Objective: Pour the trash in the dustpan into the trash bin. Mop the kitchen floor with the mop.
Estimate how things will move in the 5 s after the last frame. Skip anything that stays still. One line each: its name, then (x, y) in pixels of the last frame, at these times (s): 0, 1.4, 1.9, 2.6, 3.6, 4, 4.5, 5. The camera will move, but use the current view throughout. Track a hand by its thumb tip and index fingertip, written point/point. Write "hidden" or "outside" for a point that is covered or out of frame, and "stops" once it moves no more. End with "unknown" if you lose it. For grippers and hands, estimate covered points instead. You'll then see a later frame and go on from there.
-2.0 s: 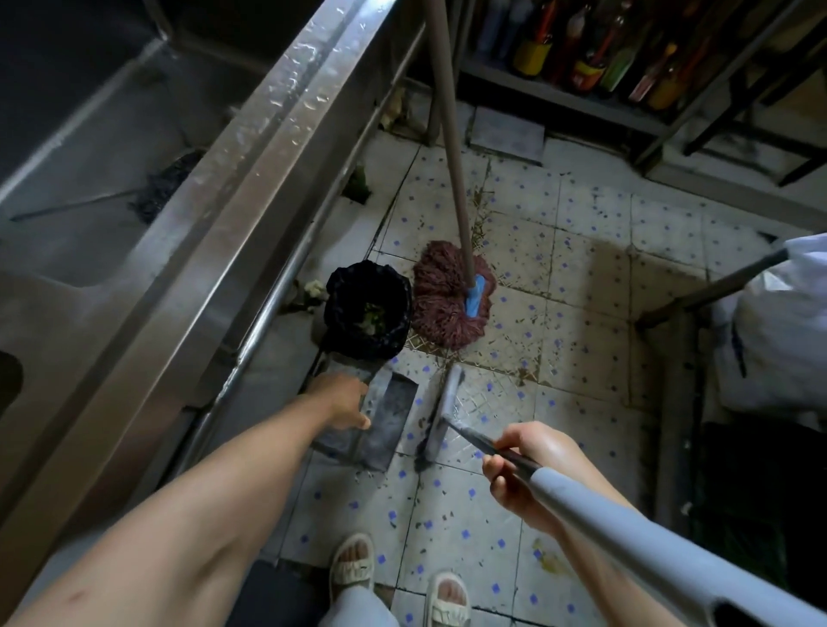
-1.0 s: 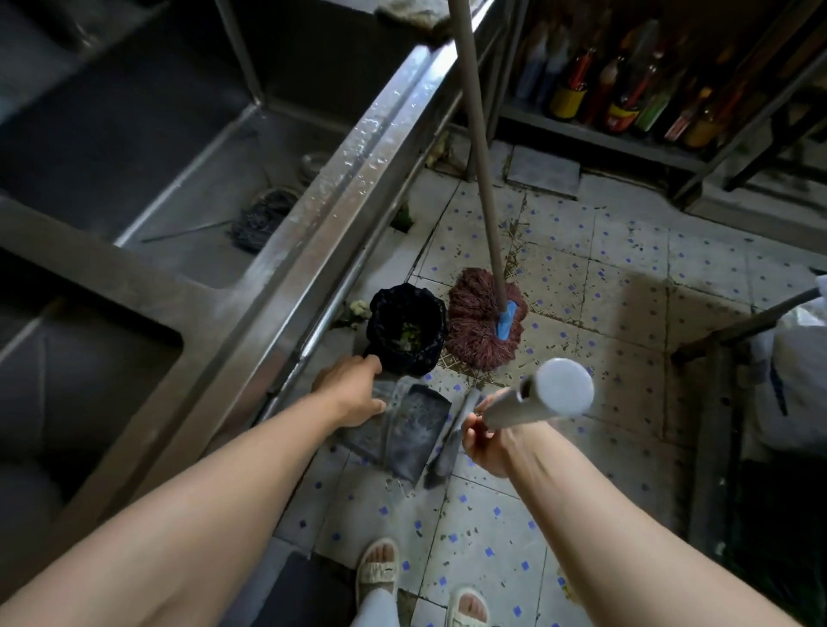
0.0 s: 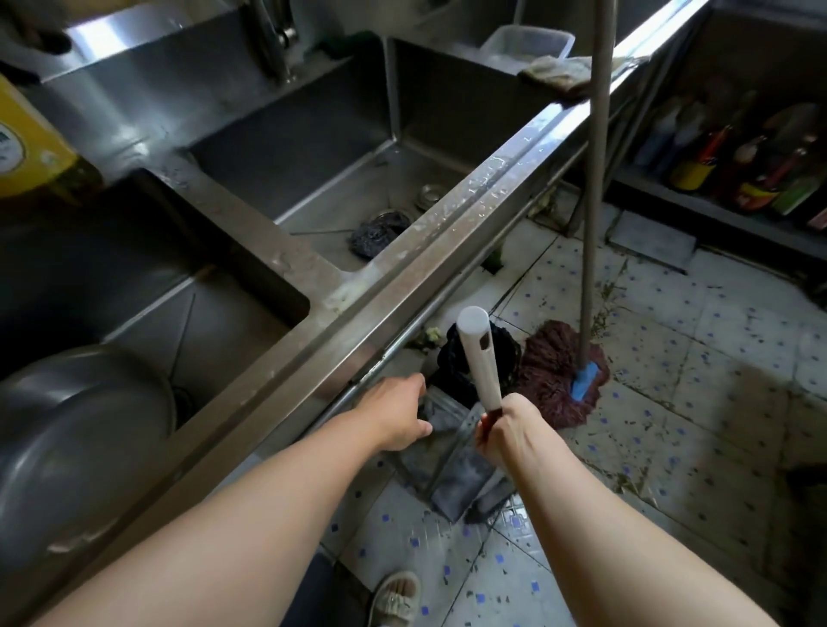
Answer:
broom with pale grey handle: (492, 411) (464, 391) stops
red string mop with blue-tipped handle: (597, 162) (597, 162) (597, 162) (597, 162) (597, 162) (597, 162) (597, 162) (555, 106)
left hand: (432, 421)/(421, 386) (430, 416)/(418, 387) (482, 453)/(462, 417) (702, 335)/(638, 311) (637, 77)/(595, 86) (655, 84)/(622, 98) (645, 96)/(606, 109) (635, 112)/(605, 142)
right hand: (495, 409)/(490, 406) (471, 379)/(455, 393) (539, 404)/(526, 425) (819, 321)/outside (693, 24)/(710, 32) (663, 18)/(683, 13) outside/(624, 30) (611, 7)/(594, 42)

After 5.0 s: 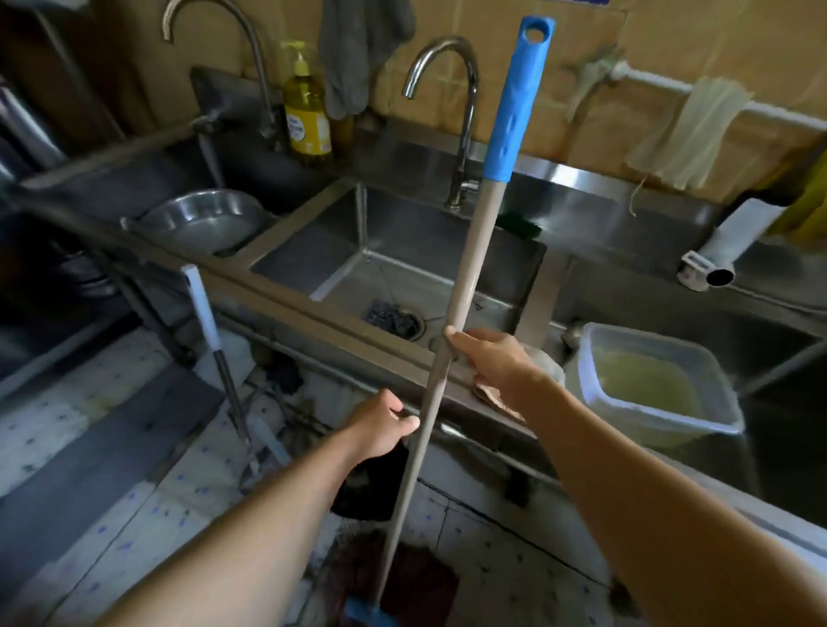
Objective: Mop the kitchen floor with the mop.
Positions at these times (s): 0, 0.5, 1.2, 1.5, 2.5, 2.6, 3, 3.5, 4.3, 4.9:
red string mop with blue-tipped handle: (442, 362) (432, 364) (380, 354) (323, 327) outside outside outside outside outside outside
left hand: (420, 418)/(399, 408) (437, 410)/(422, 411) (405, 409)/(392, 410) (348, 394)/(346, 395) outside outside outside outside outside outside
right hand: (445, 326)/(448, 342) (442, 312)/(438, 339) (360, 278)/(371, 320) (247, 192)/(284, 268) unknown

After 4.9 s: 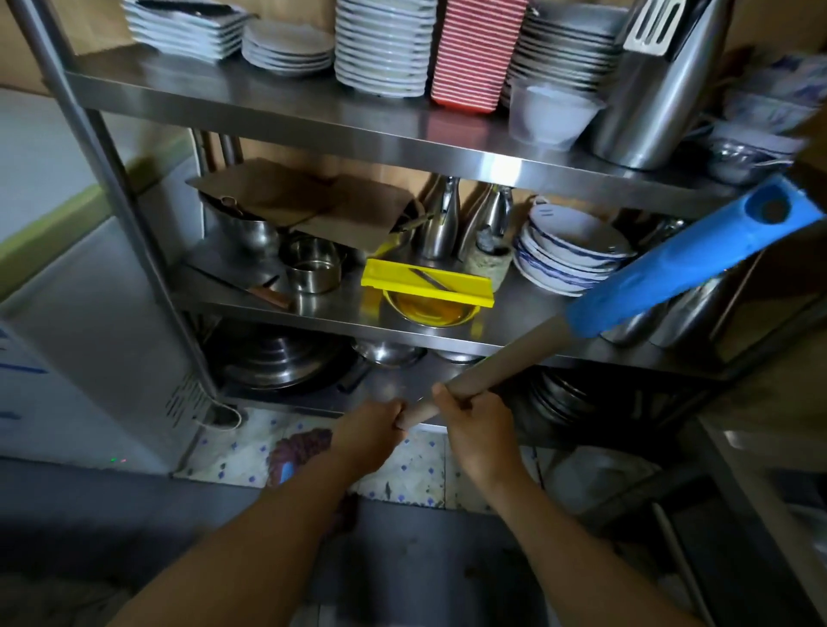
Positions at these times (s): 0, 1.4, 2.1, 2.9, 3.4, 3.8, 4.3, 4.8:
red string mop with blue-tipped handle: (426, 407) outside outside outside outside outside outside outside
left hand: (403, 424)/(402, 415) outside outside outside (313, 589)/(321, 605) (375, 599)/(386, 609) outside outside
right hand: (438, 384)/(449, 421) outside outside outside outside outside outside outside

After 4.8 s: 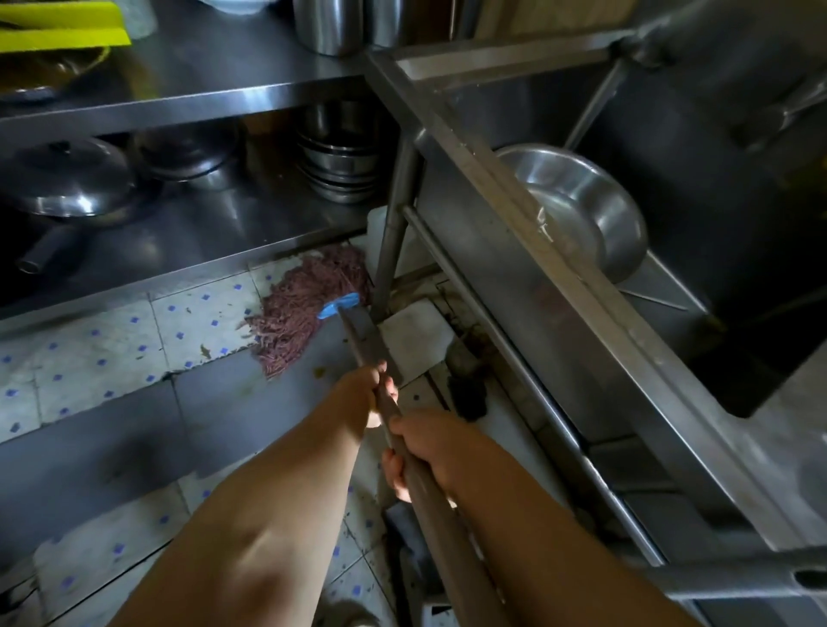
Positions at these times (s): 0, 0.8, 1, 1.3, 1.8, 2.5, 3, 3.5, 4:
red string mop with blue-tipped handle: (389, 411) (96, 503) (80, 496) (228, 444) (359, 378) (147, 403) (209, 428) (358, 428) (134, 464)
left hand: (384, 368)/(383, 375) (120, 440)/(113, 461) (96, 446)/(99, 466) (232, 398)/(230, 406) (367, 339)/(362, 347) (168, 361)/(159, 372) (214, 395)/(212, 396) (356, 382)/(352, 393) (144, 413)/(140, 429)
right hand: (388, 430)/(387, 443) (78, 529)/(55, 553) (51, 528)/(36, 549) (228, 460)/(219, 478) (353, 386)/(353, 397) (119, 426)/(111, 428) (200, 435)/(196, 455) (353, 449)/(354, 465) (118, 485)/(98, 504)

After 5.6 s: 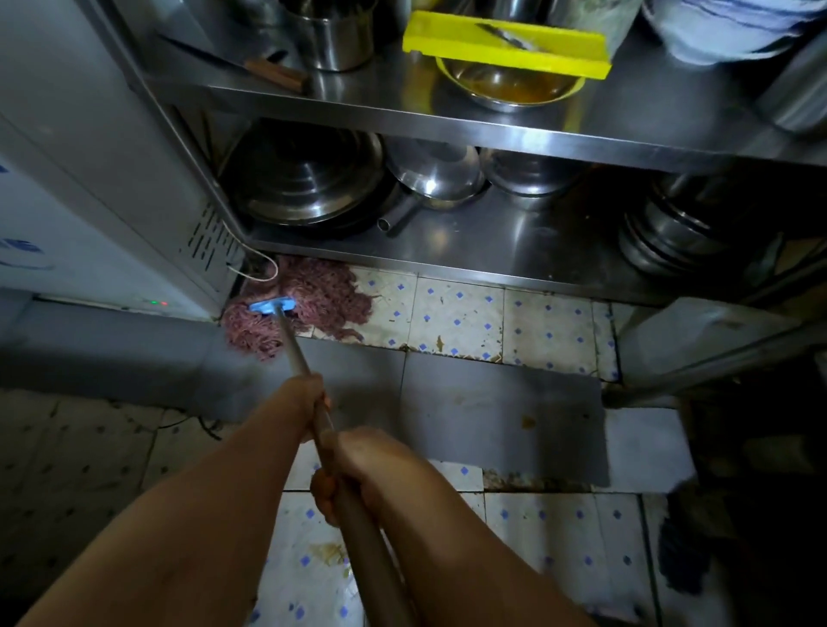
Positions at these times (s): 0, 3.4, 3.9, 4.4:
red string mop with blue-tipped handle: (324, 429) hidden outside outside

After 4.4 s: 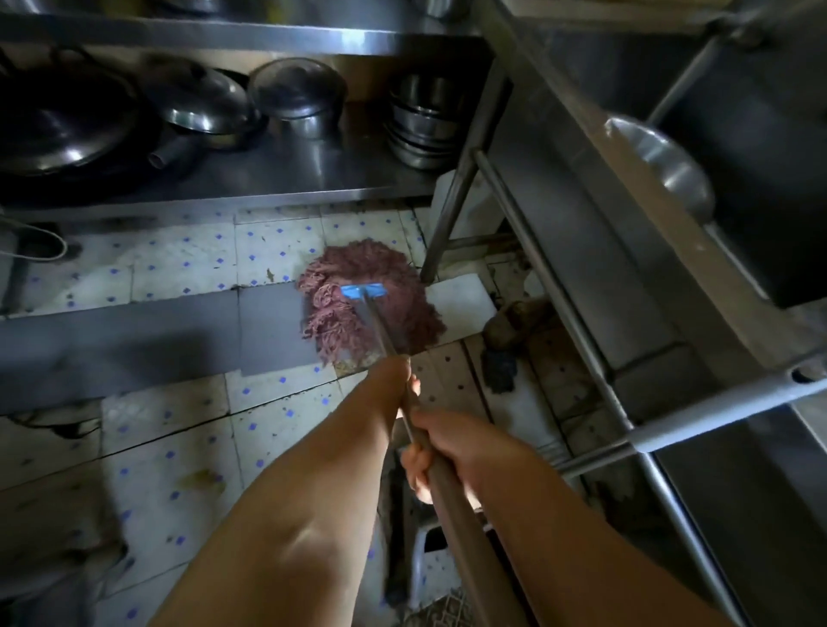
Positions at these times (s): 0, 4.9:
red string mop with blue-tipped handle: (412, 411) outside
left hand: (402, 359)/(405, 368) outside
right hand: (406, 422)/(408, 437) outside

